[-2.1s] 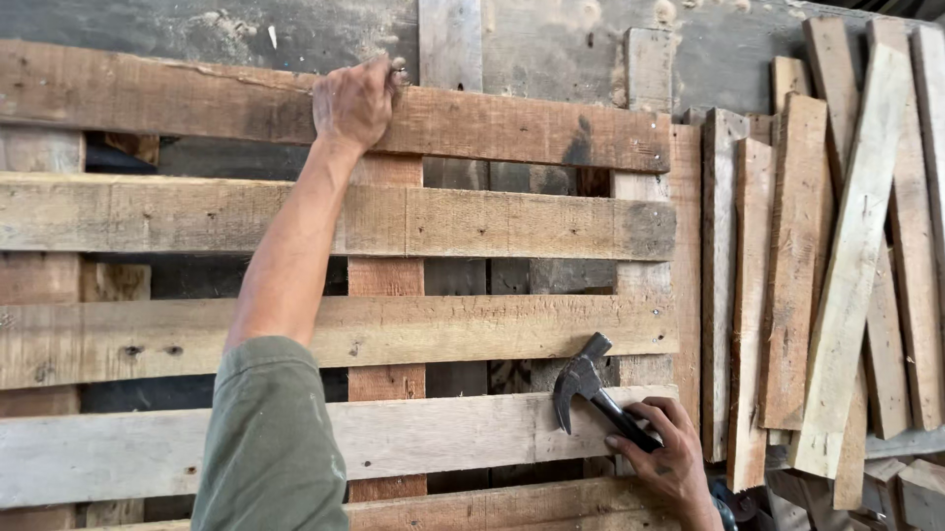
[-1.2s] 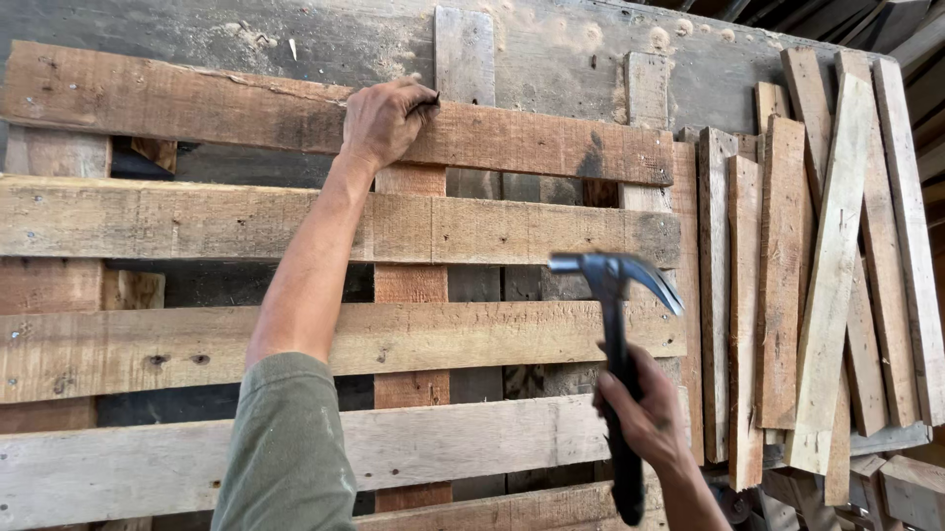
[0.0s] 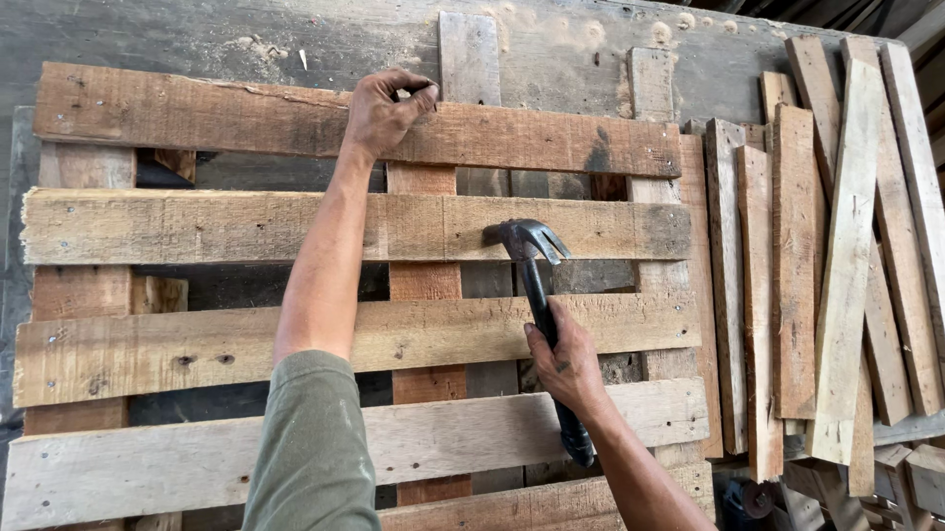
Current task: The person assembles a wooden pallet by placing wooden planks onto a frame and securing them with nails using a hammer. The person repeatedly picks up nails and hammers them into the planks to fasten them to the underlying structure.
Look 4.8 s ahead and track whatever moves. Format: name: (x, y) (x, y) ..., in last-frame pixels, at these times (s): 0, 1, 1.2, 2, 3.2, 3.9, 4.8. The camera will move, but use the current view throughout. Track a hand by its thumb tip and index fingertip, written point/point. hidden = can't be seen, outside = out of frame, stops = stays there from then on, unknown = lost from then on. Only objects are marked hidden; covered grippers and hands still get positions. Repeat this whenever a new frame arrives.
black claw hammer: (543, 317) (525, 294) (533, 297) (548, 316) (572, 248) (560, 157) (562, 150)
metal nail: (434, 105) hidden hidden (446, 105) (465, 104) (456, 101) (449, 118)
left hand: (435, 96)/(433, 93) (595, 21)/(579, 13) (535, 21)/(539, 37) (443, 102)/(442, 88) (459, 105)/(460, 106) (453, 102)/(460, 104) (435, 95)/(417, 107)
right hand: (533, 327)/(540, 306) (521, 326)/(529, 303) (530, 328)/(539, 301) (542, 326)/(550, 301) (572, 261)/(567, 233) (554, 173)/(558, 137) (560, 170)/(556, 136)

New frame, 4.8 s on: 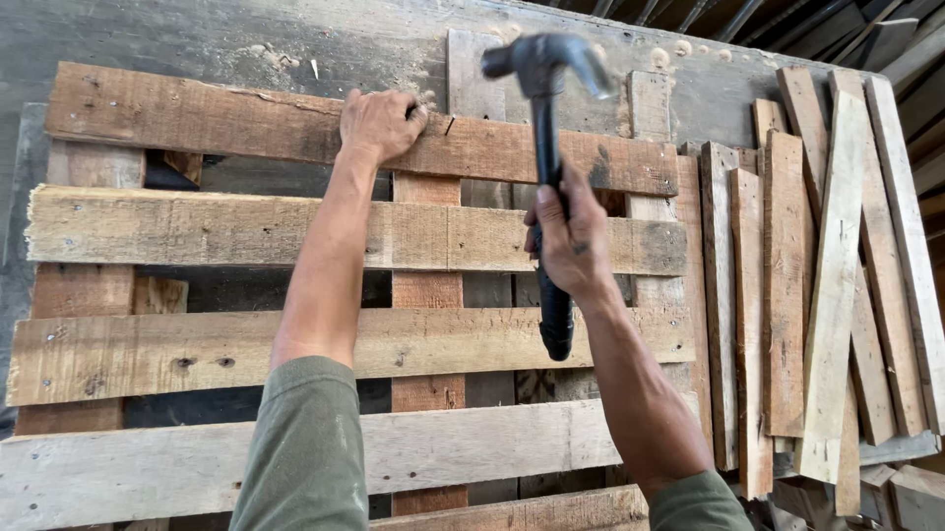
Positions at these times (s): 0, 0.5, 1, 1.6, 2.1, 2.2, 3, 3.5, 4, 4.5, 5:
black claw hammer: (548, 170) (543, 172) (556, 162) (502, 186) (507, 195) (527, 200) (727, 186) (628, 153) (557, 368) (505, 365) (479, 404)
left hand: (426, 112)/(409, 123) (421, 112)/(411, 116) (396, 100)/(378, 122) (403, 106)/(388, 129) (406, 99)/(393, 121) (405, 98)/(393, 120) (402, 108)/(394, 136) (395, 108)/(391, 136) (414, 135)/(400, 105) outside outside
right hand: (545, 189)/(542, 156) (535, 180)/(534, 159) (558, 190)/(563, 136) (503, 200)/(507, 170) (504, 208)/(505, 196) (521, 207)/(522, 189) (617, 190)/(601, 171) (538, 169)/(542, 158) (545, 371)/(555, 360) (493, 371)/(508, 356) (464, 419)/(482, 395)

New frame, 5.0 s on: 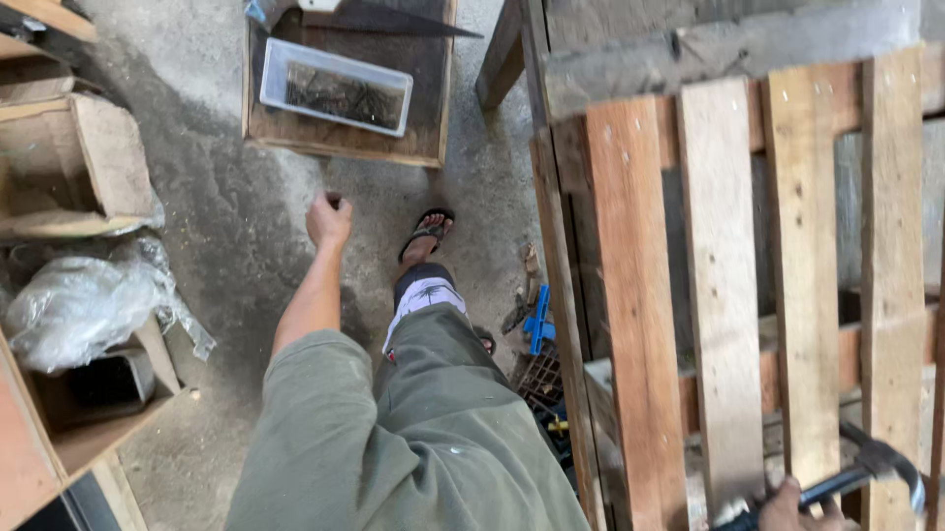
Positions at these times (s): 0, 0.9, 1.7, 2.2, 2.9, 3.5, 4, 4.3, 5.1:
black claw hammer: (821, 490) (706, 382) (731, 377) (737, 370) (749, 375) (765, 369) (755, 381) (747, 382) (778, 404)
handful of nails: hidden hidden hidden hidden (330, 81) (413, 61) (645, 105) (681, 148) (914, 295)
left hand: (351, 197)/(343, 192) (368, 111)/(359, 94) (326, 92)/(319, 78) (322, 108)/(321, 101) (333, 85)/(332, 82) (414, 55)/(424, 42) (653, 99)/(661, 98) (695, 157)/(694, 154) (913, 307)/(911, 305)
right hand: (791, 470)/(820, 488) (688, 359)/(697, 372) (705, 355)/(725, 371) (709, 359)/(728, 373) (723, 358)/(746, 371) (744, 347)/(751, 367) (749, 369)/(741, 372) (747, 366)/(752, 366) (781, 388)/(783, 391)

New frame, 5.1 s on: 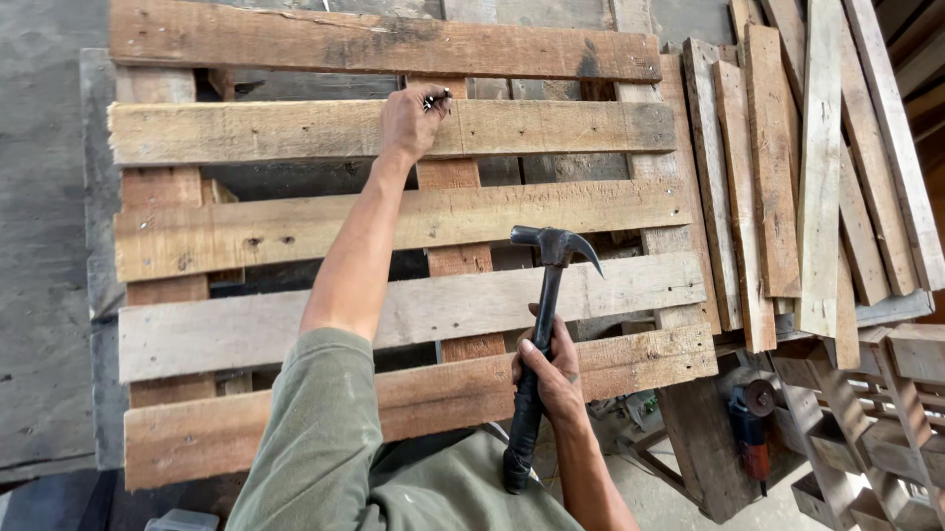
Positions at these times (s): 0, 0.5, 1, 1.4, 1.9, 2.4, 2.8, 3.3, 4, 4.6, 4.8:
black claw hammer: (543, 332) (551, 311) (548, 206) (496, 163) (490, 164) (503, 184) (486, 180) (497, 194) (496, 209) stops
handful of nails: (436, 100) (450, 84) (443, 117) (429, 106) (366, 76) (366, 85) (360, 73) (365, 85) (382, 120) (389, 119) (395, 129)
left hand: (448, 103)/(447, 99) (459, 98)/(463, 90) (454, 114)/(458, 115) (441, 110)/(448, 108) (361, 83)/(372, 54) (360, 88)/(367, 57) (362, 86)/(372, 65) (362, 89)/(371, 77) (375, 96)/(389, 89) (386, 97)/(405, 93) (392, 101)/(407, 98)
right hand: (522, 342)/(533, 306) (537, 321)/(540, 297) (540, 224)/(540, 200) (492, 165)/(490, 151) (483, 166)/(485, 152) (494, 168)/(494, 175) (470, 168)/(486, 179) (480, 190)/(489, 199) (486, 208)/(498, 215) (481, 202)/(493, 208) (482, 202)/(493, 209)

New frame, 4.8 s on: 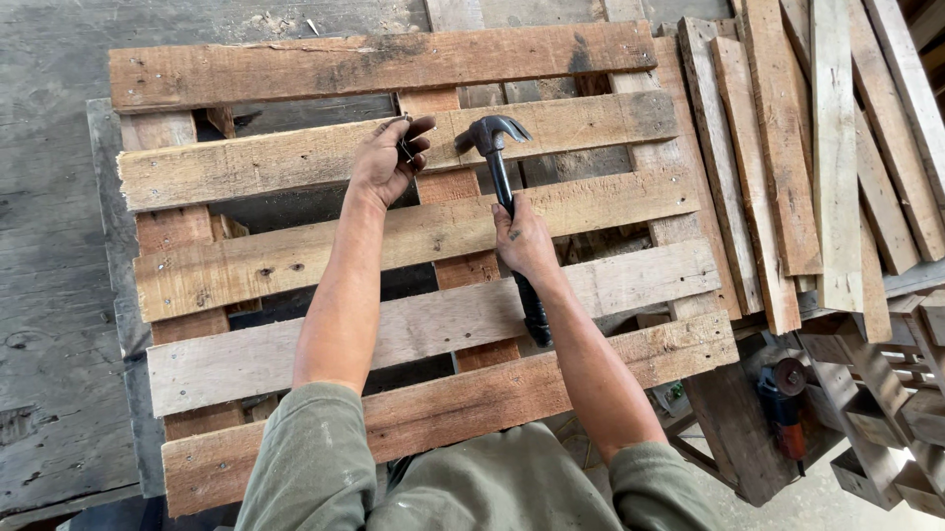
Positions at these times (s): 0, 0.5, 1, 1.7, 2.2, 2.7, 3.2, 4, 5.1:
black claw hammer: (506, 207) (506, 204) (507, 203) (532, 178) (614, 179) (714, 170) (668, 168) (498, 204) (537, 278)
handful of nails: (405, 146) (408, 136) (422, 140) (432, 147) (391, 139) (350, 132) (346, 131) hidden (422, 221)
metal nail: hidden (428, 132) (436, 130) (448, 139) (452, 157) (452, 157) (452, 157) hidden hidden
left hand: (399, 120)/(413, 116) (431, 131)/(430, 128) (437, 134)/(434, 132) (441, 148)/(443, 141) (389, 136)/(391, 125) (351, 138)/(358, 121) (350, 137)/(355, 123) (336, 133)/(332, 118) (411, 198)/(430, 186)
right hand: (494, 204)/(506, 210) (495, 203)/(508, 211) (495, 203)/(507, 208) (515, 203)/(517, 202) (575, 218)/(568, 204) (620, 234)/(609, 211) (589, 213)/(579, 210) (487, 215)/(504, 215) (530, 285)/(544, 284)

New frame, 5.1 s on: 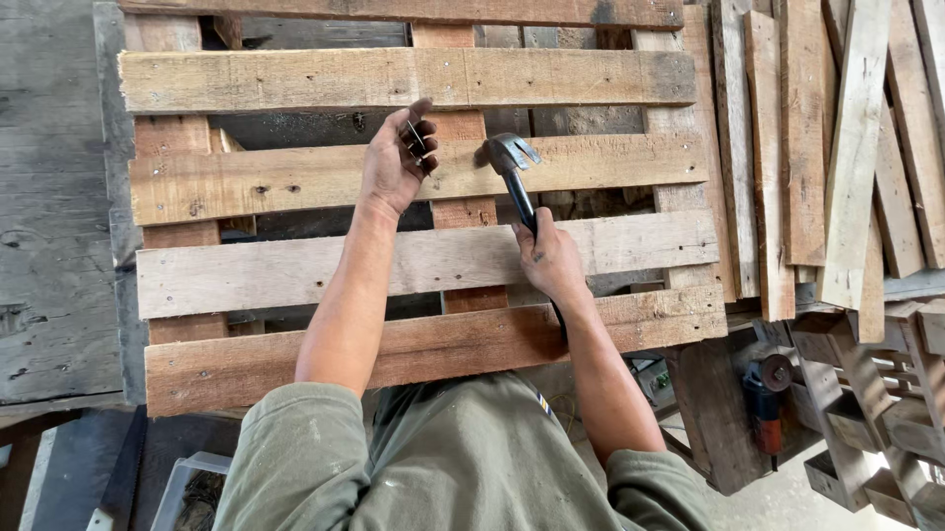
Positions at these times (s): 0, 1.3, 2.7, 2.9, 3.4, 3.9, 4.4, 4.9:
black claw hammer: (527, 218) (532, 187) (746, 219) (525, 196) (514, 187) (752, 200) (793, 178) (529, 204)
handful of nails: (415, 140) (449, 148) (349, 113) (349, 112) (351, 109) (347, 118) (359, 126) hidden
left hand: (405, 112)/(427, 104) (458, 150)/(456, 148) (366, 126)/(364, 112) (364, 122)/(363, 107) (369, 126)/(367, 115) (366, 136)/(364, 126) (375, 136)/(373, 127) (356, 131)/(351, 123)
right hand: (519, 224)/(534, 227) (521, 206)/(528, 211) (601, 226)/(591, 217) (508, 189)/(522, 193) (520, 191)/(535, 189) (607, 191)/(590, 181) (703, 190)/(667, 169) (524, 210)/(539, 209)

